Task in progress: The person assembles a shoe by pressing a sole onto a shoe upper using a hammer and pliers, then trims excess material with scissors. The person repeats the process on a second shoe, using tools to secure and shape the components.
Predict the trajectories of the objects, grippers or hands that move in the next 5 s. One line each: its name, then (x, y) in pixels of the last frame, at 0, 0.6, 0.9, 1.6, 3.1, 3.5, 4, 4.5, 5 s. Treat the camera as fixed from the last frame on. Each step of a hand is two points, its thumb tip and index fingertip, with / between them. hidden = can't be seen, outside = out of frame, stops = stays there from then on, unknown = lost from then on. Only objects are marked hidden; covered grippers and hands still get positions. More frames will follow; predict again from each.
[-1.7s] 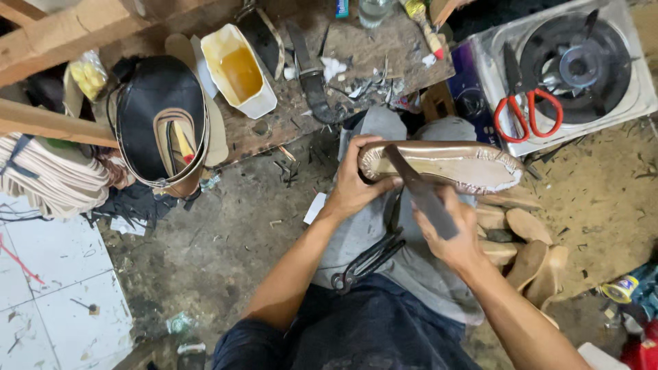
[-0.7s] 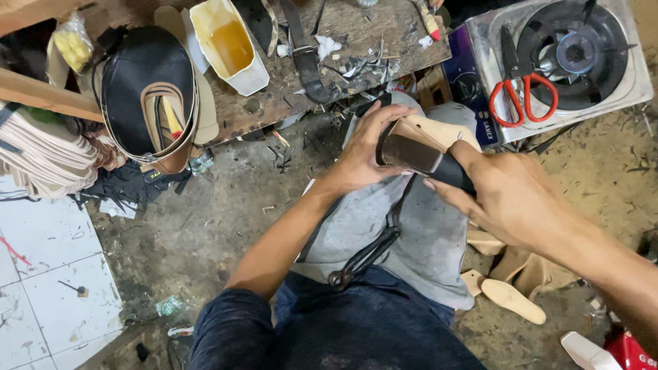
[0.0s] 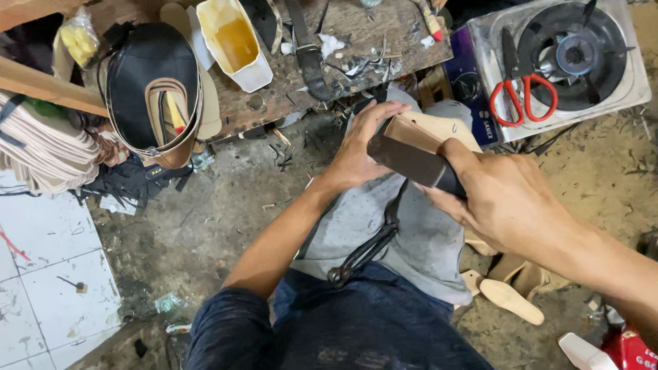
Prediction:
bronze leather shoe on a last: (427, 134) (424, 159) (460, 207) (428, 164) (434, 167) (450, 140) (448, 138) (446, 141) (440, 140)
cobbler's hammer with black handle: (427, 168) (472, 170) (570, 223) (535, 216) (462, 237) (537, 194) (488, 192) (522, 185) (488, 216)
left hand: (404, 165)/(394, 105) (414, 178)/(420, 118) (429, 241)/(483, 184) (435, 191)/(458, 122) (416, 200)/(449, 144) (428, 173)/(474, 126) (426, 174)/(470, 127) (426, 173)/(468, 125) (452, 158)/(493, 85)
right hand: (424, 189)/(448, 159) (461, 200)/(470, 190) (538, 248)/(518, 240) (502, 225)/(503, 224) (441, 245)/(449, 244) (509, 214)/(512, 204) (474, 205)/(496, 203) (496, 198)/(493, 204) (463, 225)/(448, 234)

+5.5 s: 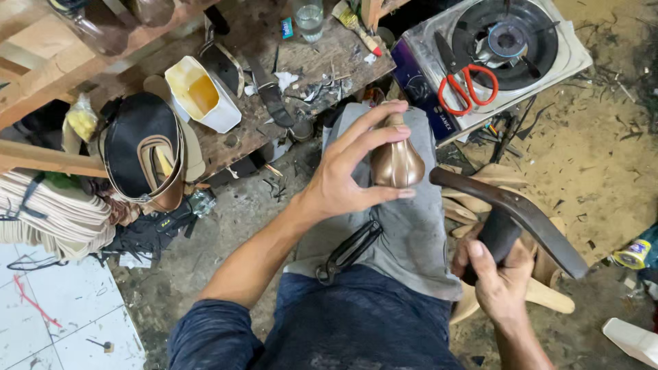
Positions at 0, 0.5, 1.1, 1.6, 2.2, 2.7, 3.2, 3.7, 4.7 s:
bronze leather shoe on a last: (397, 156) (394, 193) (328, 149) (321, 163) (362, 160) (380, 122) (338, 122) (321, 126) (273, 140)
cobbler's hammer with black handle: (504, 221) (541, 279) (381, 183) (382, 193) (427, 275) (416, 269) stops
black metal pincer pliers: (349, 251) (349, 251) (349, 251) (349, 251) (349, 251) (342, 260) (364, 217) (359, 202) (312, 76)
left hand: (403, 195)/(403, 131) (401, 239)/(394, 170) (257, 135)/(285, 125) (253, 139)/(275, 140) (307, 143)/(306, 127) (385, 145)/(379, 103) (351, 134)/(332, 99) (335, 139)/(315, 106) (268, 132)/(245, 122)
right hand: (476, 241)/(471, 246) (499, 296)/(493, 277) (372, 214)/(372, 211) (371, 222)/(371, 226) (380, 269)/(377, 258) (350, 275)/(348, 260) (368, 221)/(353, 212) (362, 199)/(350, 203) (328, 92)/(319, 75)

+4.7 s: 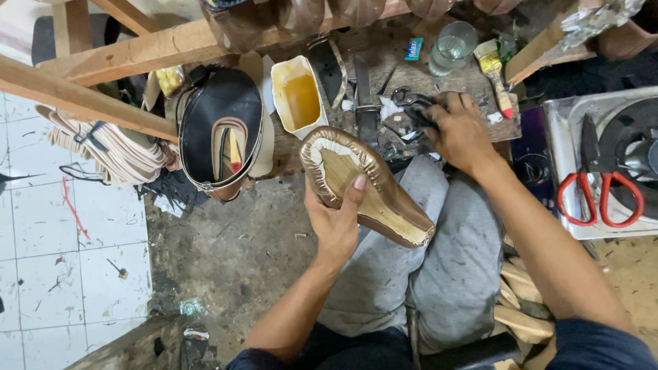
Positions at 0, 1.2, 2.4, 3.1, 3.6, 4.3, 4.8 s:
bronze leather shoe on a last: (362, 185) (616, 283) (148, 95) hidden hidden hidden hidden
black metal pincer pliers: (416, 106) (429, 113) stops
wooden shoe last: (553, 269) (553, 269) (553, 269) (553, 269) (553, 269) (553, 269) (518, 269)
left hand: (361, 177)/(338, 151) outside/(505, 247) (209, 98)/(146, 59) (372, 192)/(387, 163) (470, 245)/(497, 224) (512, 247)/(534, 241) (514, 245)/(535, 238)
right hand: (427, 130)/(426, 109) (445, 313)/(562, 320) (468, 268)/(466, 259) (529, 288)/(528, 278) (444, 289)/(443, 284) (501, 252)/(511, 246) (541, 289)/(551, 283)

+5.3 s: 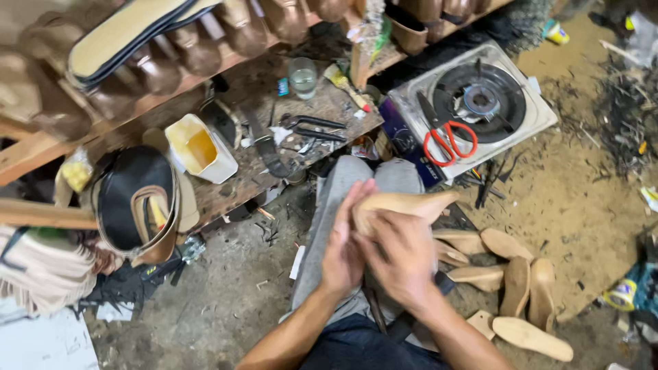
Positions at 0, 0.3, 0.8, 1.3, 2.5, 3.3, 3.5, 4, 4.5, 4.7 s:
wooden shoe last: (403, 209) (373, 208) (354, 208) (352, 208) (357, 206) (329, 174) (327, 170) (353, 194) (373, 192) (407, 167)
beige insole with dark edge: (134, 29) (135, 28) (137, 27) (139, 25) (316, 177) (318, 160) (318, 155) (320, 144) (341, 164) (402, 154)
left hand: (351, 222)/(361, 186) (325, 196)/(326, 184) unknown
right hand: (369, 240)/(372, 222) (397, 232)/(403, 198) (376, 228)/(371, 193) (374, 230)/(374, 192) (387, 250)/(386, 210) (361, 253)/(373, 211) (359, 254)/(372, 210) (380, 285)/(368, 237) (396, 275)/(371, 233) (404, 247)/(424, 214)

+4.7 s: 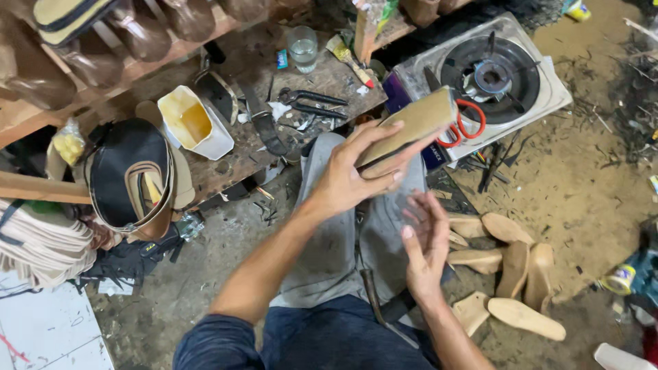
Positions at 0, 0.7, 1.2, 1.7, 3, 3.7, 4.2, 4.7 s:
cobbler's hammer with black handle: (399, 303) (399, 303) (399, 303) (399, 303) (399, 303) (440, 207) (418, 200) (412, 193)
wooden shoe last: (411, 146) (380, 166) (380, 168) (389, 164) (402, 156) (398, 155) stops
beige insole with dark edge: (406, 132) (370, 157) (355, 158) (358, 159) (384, 161) (383, 160) (381, 157) (380, 155)
left hand: (392, 175)/(394, 129) (379, 153)/(390, 133) (360, 182)/(365, 166) (367, 182)/(368, 166) (377, 170)/(378, 162) (378, 172)/(378, 163) (381, 172)/(375, 140) (384, 182)/(371, 132)
right hand: (404, 229)/(426, 195) (398, 206)/(372, 168) (403, 146)/(385, 134) (346, 101)/(344, 97) (406, 263)/(404, 233) (415, 228)/(422, 219) (403, 222)/(405, 227) (399, 218)/(403, 220)

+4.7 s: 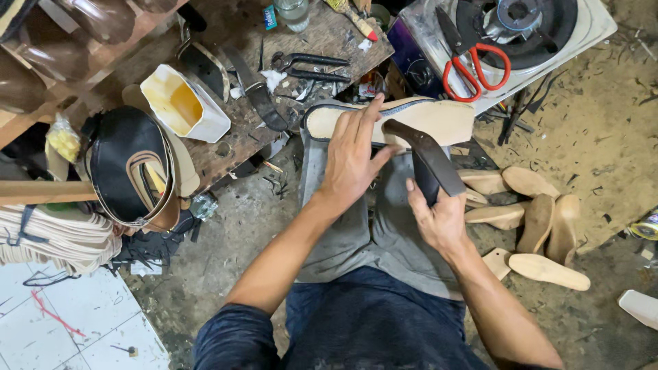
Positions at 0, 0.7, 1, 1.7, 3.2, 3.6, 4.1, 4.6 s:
cobbler's hammer with black handle: (427, 164) (416, 282) stops
wooden shoe last: (406, 116) (393, 92) (355, 89) (368, 102) (358, 221) (359, 237) (350, 251) (335, 264)
beige insole with dark edge: (389, 122) (365, 78) hidden hidden (350, 138) (360, 160) (363, 188) (345, 215)
red-handled scissors: (469, 60) (469, 60) (469, 60) (469, 60) (408, 211) (416, 220) (428, 232) (445, 239)
left hand: (395, 151)/(378, 97) (378, 124)/(374, 79) (329, 97)/(370, 78) (360, 141)/(376, 109) (347, 170)/(349, 161) (358, 192)/(361, 175) (373, 226)/(375, 203) (367, 255)/(372, 226)
right hand: (413, 188)/(418, 189) (464, 207)/(456, 204) (424, 196)/(417, 193) (406, 210)/(388, 172) (404, 223)/(410, 199) (409, 218)/(423, 214) (406, 235)/(428, 218) (440, 251)/(457, 231)

